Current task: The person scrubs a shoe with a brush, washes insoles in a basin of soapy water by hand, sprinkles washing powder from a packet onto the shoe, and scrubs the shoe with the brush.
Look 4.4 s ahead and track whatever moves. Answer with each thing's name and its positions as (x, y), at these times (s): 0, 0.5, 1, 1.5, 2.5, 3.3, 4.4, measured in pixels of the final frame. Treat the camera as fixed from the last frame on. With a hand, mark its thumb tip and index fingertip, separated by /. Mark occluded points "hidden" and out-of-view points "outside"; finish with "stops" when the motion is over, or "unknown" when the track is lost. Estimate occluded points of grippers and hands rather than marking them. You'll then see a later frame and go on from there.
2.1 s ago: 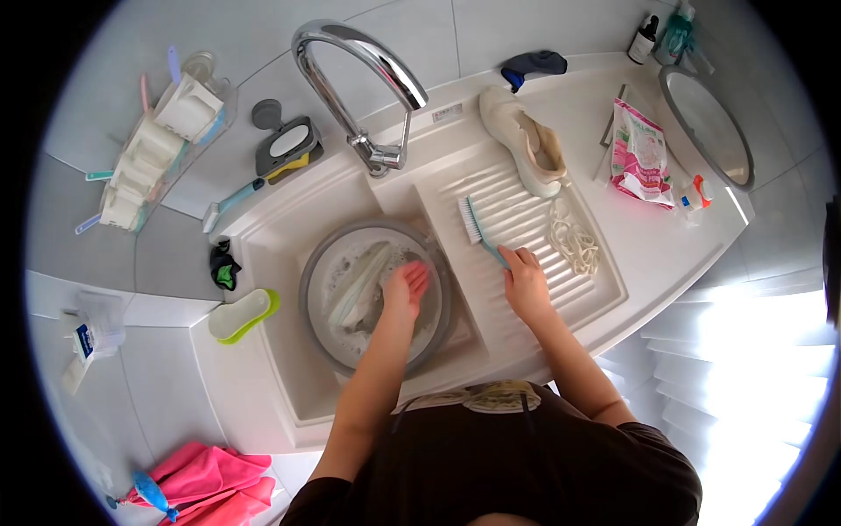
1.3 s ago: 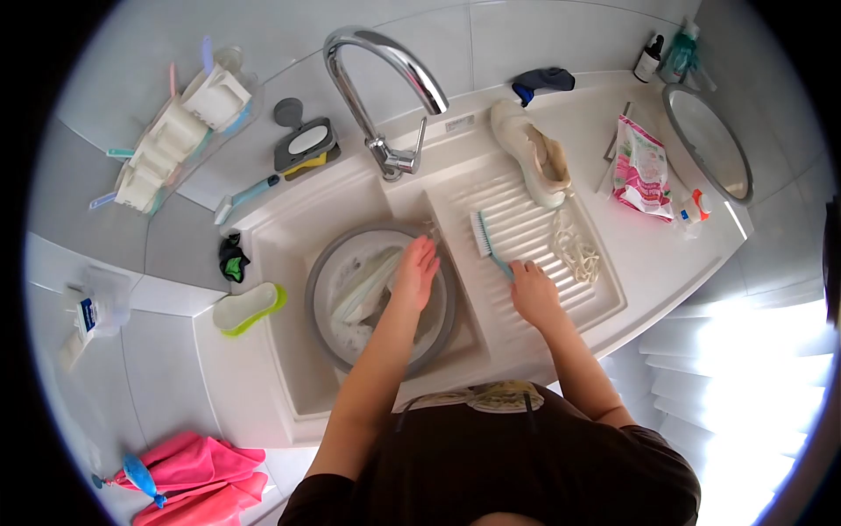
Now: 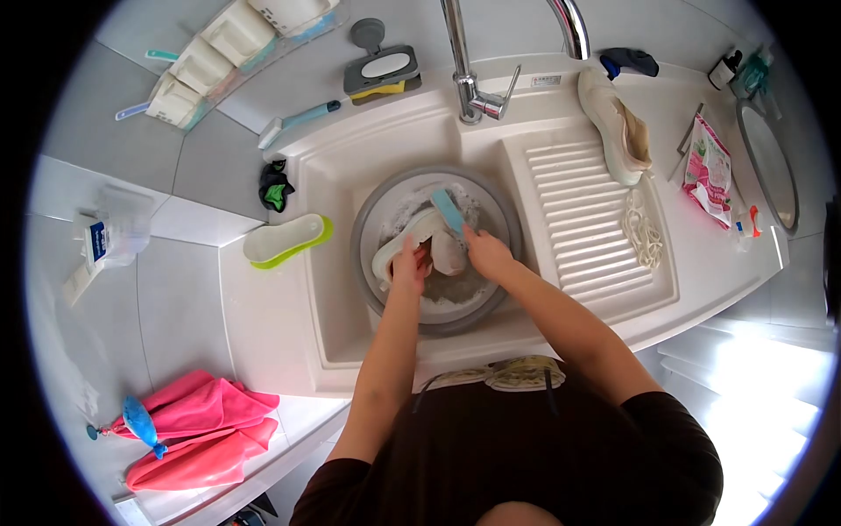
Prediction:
light blue scrubbing brush: (460, 225) (451, 218) (453, 226) (451, 245) (432, 258) (449, 238) (516, 216)
white sneaker: (415, 245) (424, 246) (419, 258) (422, 245) (437, 239) (443, 251) (432, 239)
left hand: (401, 239)/(421, 243) (413, 236)/(420, 236) (446, 242)/(436, 243) (398, 229)/(408, 227) (411, 244)/(424, 234) (424, 242)/(433, 233) (433, 213)/(433, 217)
right hand: (473, 249)/(467, 227) (469, 237)/(458, 219) (469, 248)/(463, 226) (465, 267)/(459, 245) (451, 271)/(443, 257) (474, 250)/(458, 236) (533, 239)/(527, 216)

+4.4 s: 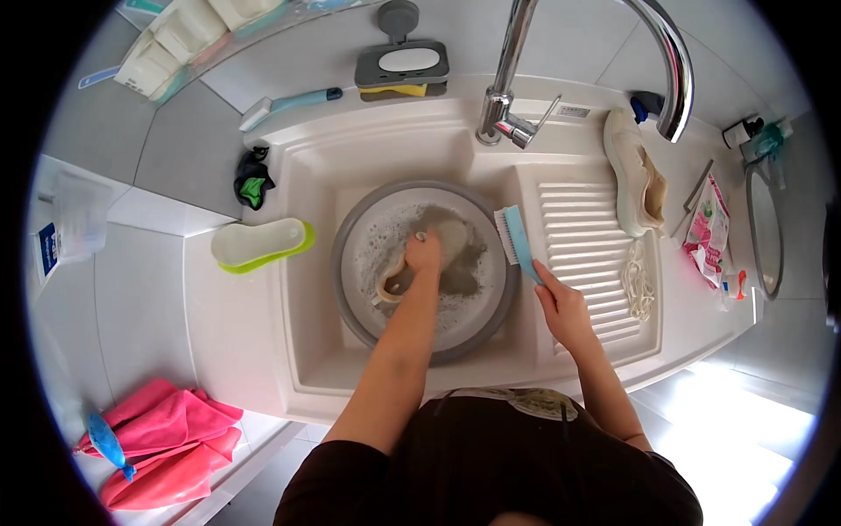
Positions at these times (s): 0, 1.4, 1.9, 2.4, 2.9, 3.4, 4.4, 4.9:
light blue scrubbing brush: (526, 260) (549, 251) (550, 251) (551, 255) (552, 251) (552, 248) (578, 275) (642, 282)
white sneaker: (420, 259) (411, 249) (414, 250) (424, 264) (424, 259) (420, 245) (396, 256) (414, 268)
left hand: (425, 230)/(423, 233) (447, 257)/(423, 248) (448, 262)/(433, 257) (423, 288)/(419, 263) (421, 281)/(397, 252) (416, 271)/(392, 237) (380, 285)/(362, 268) (510, 254)/(496, 239)
right hand: (540, 288)/(538, 262) (558, 283)/(564, 256) (556, 281)/(565, 253) (559, 283)/(566, 258) (558, 282)/(568, 256) (555, 278)/(567, 254) (592, 302)/(591, 288) (646, 311)/(651, 307)

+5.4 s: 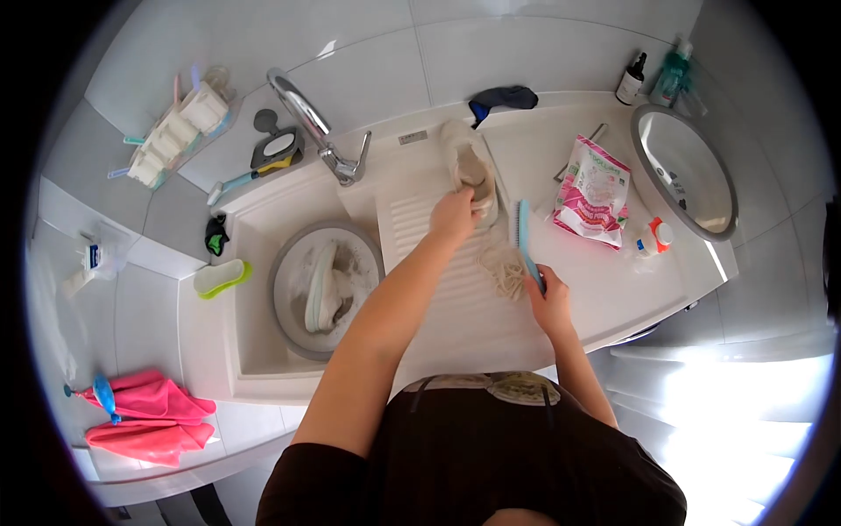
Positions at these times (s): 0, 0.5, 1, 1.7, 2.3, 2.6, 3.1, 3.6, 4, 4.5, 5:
light blue scrubbing brush: (526, 250) (542, 244) (545, 253) stops
white sneaker: (469, 168) (428, 239) (422, 234) (420, 235) (424, 237) (432, 236) (431, 231) (432, 244) stops
pink and white washing powder packet: (593, 192) (593, 192) (593, 192) (593, 192) (593, 192) (593, 192) (593, 190) (589, 193) (590, 196) (581, 180) (487, 191)
left hand: (476, 216)/(472, 198) (377, 264)/(387, 250) (416, 271)/(414, 254) (413, 265)/(411, 263) (402, 225)/(407, 222) (402, 221)/(407, 225) (434, 201)/(442, 204) (442, 235)/(446, 229) (442, 217)/(450, 219) (435, 212)/(449, 213) (430, 212)/(444, 212)
right hand: (529, 280)/(535, 270) (549, 268)/(555, 250) (400, 242)/(423, 243) (405, 232)/(414, 231) (429, 215)/(426, 203) (461, 198)/(463, 186) (612, 202)/(629, 191) (607, 191)/(618, 199) (613, 189)/(612, 196) (609, 152)/(609, 160) (479, 171)/(487, 164)

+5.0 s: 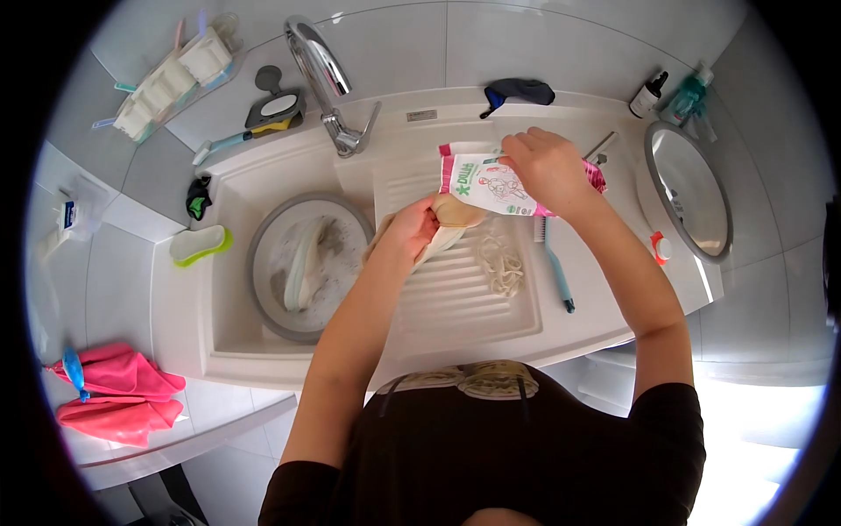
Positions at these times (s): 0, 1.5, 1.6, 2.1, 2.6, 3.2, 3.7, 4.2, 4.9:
pink and white washing powder packet: (506, 181) (497, 176) (499, 177) (590, 181) (590, 216) stops
left hand: (435, 196)/(450, 196) (423, 194)/(439, 193) (422, 196)/(439, 195) (415, 195)/(435, 193) (415, 195)/(434, 194) (424, 194)/(440, 190) stops
right hand: (505, 160)/(516, 154) (505, 165)/(501, 155) (509, 162)/(509, 153) (622, 174)/(619, 181) (563, 168)/(567, 158) (458, 186)/(457, 163) (431, 202)/(425, 179) (429, 185)/(429, 162) (432, 195)/(431, 175)

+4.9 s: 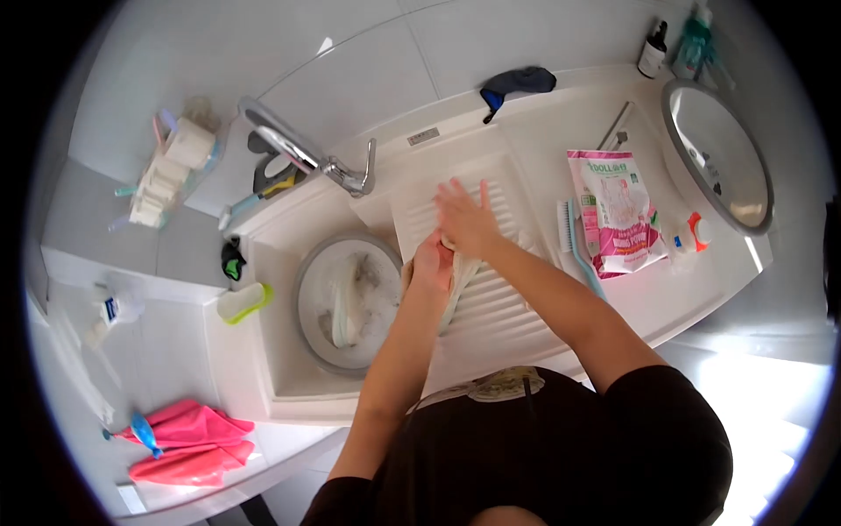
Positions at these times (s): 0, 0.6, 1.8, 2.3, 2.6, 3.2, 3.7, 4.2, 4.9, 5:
pink and white washing powder packet: (616, 213) (616, 213) (616, 213) (616, 213) (616, 213) (612, 208) (581, 203) (467, 227) (455, 232) (451, 232)
left hand: (440, 229)/(455, 221) (438, 225)/(451, 216) (430, 222)/(448, 215) (438, 222)/(467, 231) (405, 232)/(448, 238) (415, 253)/(431, 237) (414, 259)/(437, 237) (409, 258)/(434, 234) (399, 259)/(421, 233) (399, 260)/(420, 236)
right hand: (447, 223)/(443, 201) (443, 212)/(446, 192) (427, 227)/(427, 199) (477, 231)/(482, 214) (459, 236)/(455, 226) (642, 201)/(656, 198) (626, 164)/(627, 163) (489, 203)/(472, 200) (482, 212)/(464, 208) (480, 211)/(459, 205)

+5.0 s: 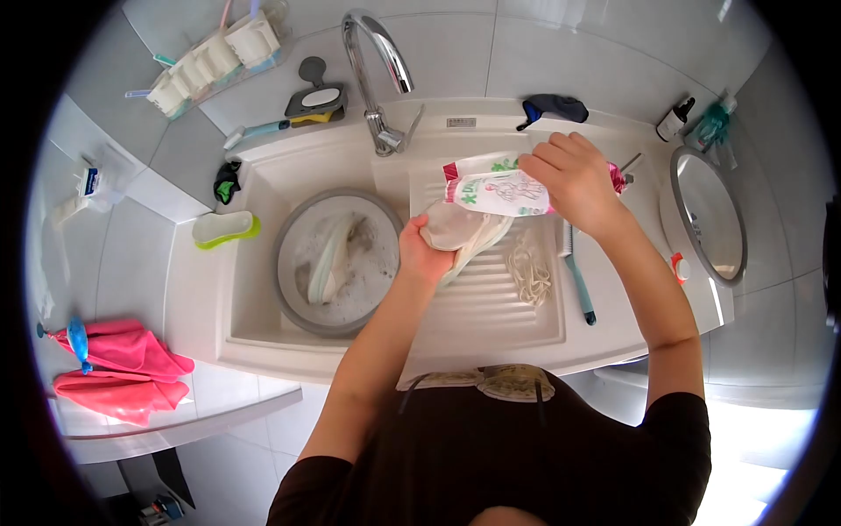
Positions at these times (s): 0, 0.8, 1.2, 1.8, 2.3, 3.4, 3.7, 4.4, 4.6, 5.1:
white sneaker: (464, 235) (459, 226) (460, 218) (467, 214) (464, 210) (473, 209) (474, 212) (461, 217) stops
pink and white washing powder packet: (519, 185) (536, 175) (623, 199) (616, 220) stops
left hand: (426, 215)/(449, 201) (422, 214)/(444, 198) (409, 213)/(434, 195) (427, 213)/(452, 193) (436, 207)/(456, 190) (456, 183)/(482, 194) (457, 184)/(483, 192) (445, 188)/(474, 193) (441, 186)/(470, 189) (442, 185)/(469, 188)
right hand: (542, 178)/(533, 166) (580, 158)/(579, 155) (651, 208)/(649, 208) (502, 222)/(498, 211) (468, 205)/(471, 205) (439, 255)/(433, 250) (436, 257)/(424, 245) (468, 245)/(467, 246) (463, 240)/(467, 236) (466, 246)/(463, 235)

